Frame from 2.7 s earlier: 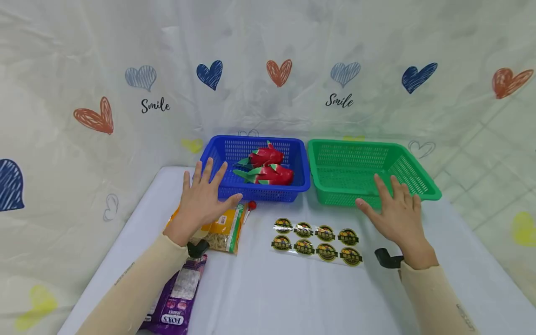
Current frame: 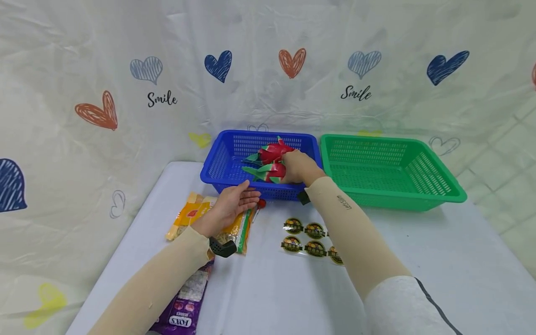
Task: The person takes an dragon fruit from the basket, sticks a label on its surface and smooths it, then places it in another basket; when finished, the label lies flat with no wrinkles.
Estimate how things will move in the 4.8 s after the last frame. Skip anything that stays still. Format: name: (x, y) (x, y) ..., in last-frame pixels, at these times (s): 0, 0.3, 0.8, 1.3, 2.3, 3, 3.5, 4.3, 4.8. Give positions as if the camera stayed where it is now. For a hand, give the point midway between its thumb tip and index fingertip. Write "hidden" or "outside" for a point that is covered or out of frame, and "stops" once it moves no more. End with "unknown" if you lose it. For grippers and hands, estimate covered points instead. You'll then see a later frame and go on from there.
red dragon fruit: (272, 172) (275, 169) (282, 164) (299, 166) (322, 261) (322, 284) (323, 279) (326, 273) (330, 276)
left hand: (259, 186) (259, 187) (260, 186) (259, 183) (259, 183) (259, 184) (264, 184) (279, 194) (296, 218)
right hand: (285, 175) (289, 171) (295, 163) (315, 164) (335, 261) (335, 283) (333, 277) (337, 269) (368, 233)

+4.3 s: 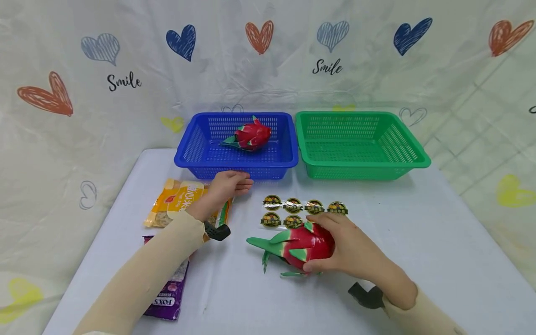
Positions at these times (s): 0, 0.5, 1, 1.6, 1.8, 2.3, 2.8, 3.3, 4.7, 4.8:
round black and gold label: (272, 202) (272, 202) (272, 202) (274, 204) (274, 203) (274, 201) (281, 196) (296, 195) (324, 249) (324, 249)
left hand: (255, 176) (274, 198) (275, 205) (274, 206) (274, 205) (273, 203) (271, 202) (287, 193) (319, 251) (319, 252)
right hand: (312, 242) (340, 205) (311, 197) (285, 200) (285, 200) (286, 197) (293, 191) (307, 190) (343, 250) (342, 251)

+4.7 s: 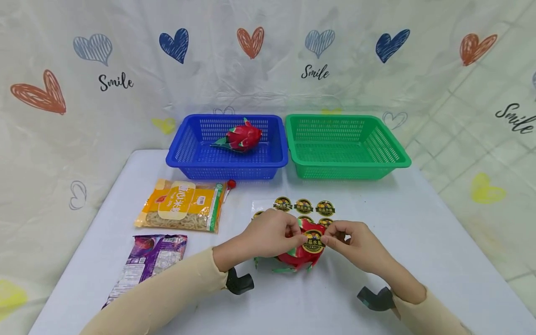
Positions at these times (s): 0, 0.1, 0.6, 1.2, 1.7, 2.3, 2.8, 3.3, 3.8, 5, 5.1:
red dragon fruit: (297, 251) (297, 251) (297, 251) (298, 252) (297, 251) (297, 251) (297, 249) (297, 245) (299, 245) (313, 177) (316, 169)
round black and gold label: (313, 242) (313, 242) (313, 242) (314, 242) (312, 242) (313, 242) (312, 241) (311, 242) (311, 243) (328, 173) (331, 163)
left hand: (309, 244) (309, 245) (308, 247) (307, 248) (305, 242) (305, 241) (306, 249) (307, 237) (307, 241) (324, 174) (327, 164)
right hand: (330, 243) (330, 244) (331, 243) (332, 247) (332, 240) (332, 242) (333, 246) (355, 220) (360, 186) (360, 166) (360, 166)

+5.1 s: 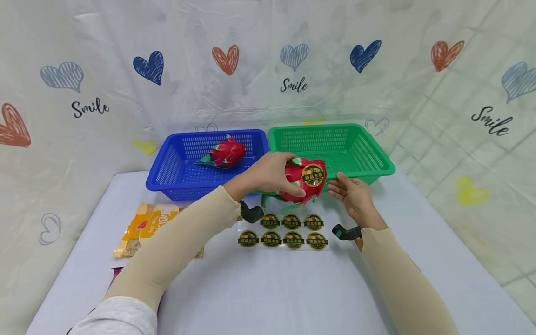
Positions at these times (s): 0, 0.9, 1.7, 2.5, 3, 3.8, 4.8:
red dragon fruit: (300, 181) (320, 151) (325, 157) (322, 154) (315, 156) stops
round black and gold label: (313, 175) (332, 146) (330, 155) (328, 147) stops
left hand: (309, 176) (330, 145) (330, 156) (327, 145) (328, 134) (284, 173) (220, 186)
right hand: (344, 175) (345, 175) (345, 175) (345, 176) (343, 175) (342, 177) (276, 161)

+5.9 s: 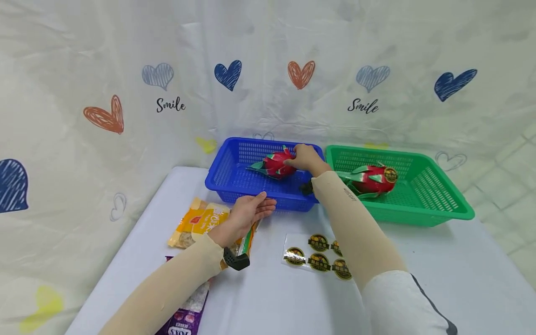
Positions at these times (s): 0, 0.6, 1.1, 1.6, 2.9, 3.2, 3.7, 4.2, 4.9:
red dragon fruit: (278, 166) (277, 166) (276, 166) (285, 157) (331, 240) (334, 265) (334, 293) (329, 295) (335, 299)
left hand: (276, 197) (276, 197) (276, 197) (276, 197) (276, 195) (276, 195) (276, 195) (282, 197) (319, 238)
right hand: (296, 157) (286, 160) (285, 160) (294, 153) (349, 234) (352, 259) (352, 289) (344, 294) (376, 270)

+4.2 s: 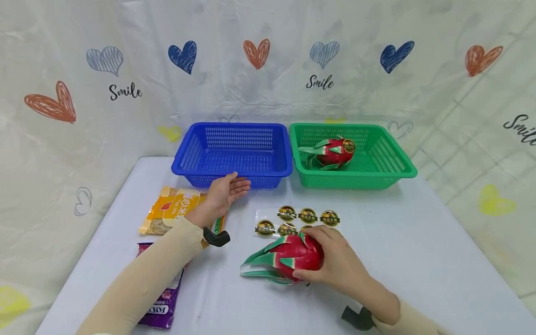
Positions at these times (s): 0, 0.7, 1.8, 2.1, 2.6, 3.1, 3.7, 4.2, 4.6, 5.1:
red dragon fruit: (293, 258) (299, 260) (299, 260) (299, 260) (299, 260) (299, 260) (299, 260) (299, 260) (299, 266) (301, 268)
round black and gold label: (286, 213) (286, 213) (287, 214) (286, 212) (290, 205) (300, 206) (309, 226) (316, 247) (318, 260) (319, 261)
left hand: (248, 177) (284, 211) (284, 213) (283, 211) (281, 209) (280, 205) (308, 222) (314, 250) (314, 264) (311, 264)
right hand: (305, 254) (330, 229) (298, 212) (296, 209) (301, 203) (312, 203) (324, 222) (325, 236) (332, 259) (333, 263)

